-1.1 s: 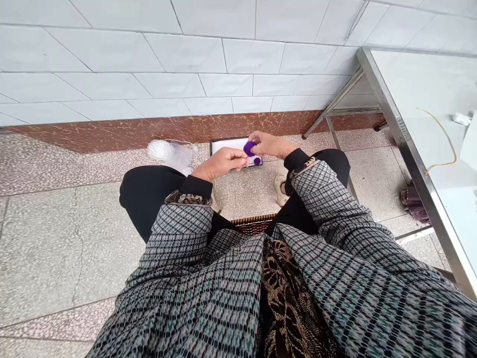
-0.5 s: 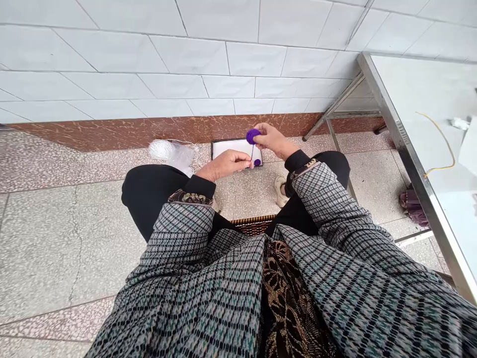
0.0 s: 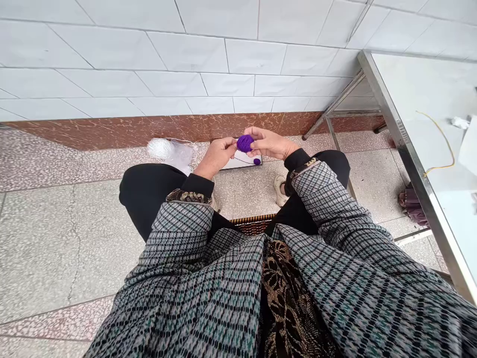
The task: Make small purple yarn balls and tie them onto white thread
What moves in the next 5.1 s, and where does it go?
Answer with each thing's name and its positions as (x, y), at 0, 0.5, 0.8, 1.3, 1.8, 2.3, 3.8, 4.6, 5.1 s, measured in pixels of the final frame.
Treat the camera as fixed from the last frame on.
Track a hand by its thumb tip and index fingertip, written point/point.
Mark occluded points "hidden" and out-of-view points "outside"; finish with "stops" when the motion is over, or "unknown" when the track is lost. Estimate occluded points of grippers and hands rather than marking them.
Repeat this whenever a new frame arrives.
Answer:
large purple yarn ball: (244, 143) (251, 152) (245, 154) (251, 145) (255, 119) (247, 138) (253, 147) (247, 119) (251, 105)
left hand: (238, 146)/(237, 152) (241, 152)/(241, 157) (236, 145)/(236, 148) (247, 159)/(248, 163) (244, 154)/(245, 158) (241, 156)/(239, 161) (246, 172)/(245, 177) (245, 144)/(243, 150) (243, 139)/(238, 145)
right hand: (247, 150)/(245, 136) (248, 156)/(248, 147) (247, 162)/(240, 151) (248, 150)/(250, 140) (246, 120)/(254, 119) (241, 142)/(245, 136) (250, 149)/(254, 144) (244, 123)/(247, 116) (246, 103)/(251, 106)

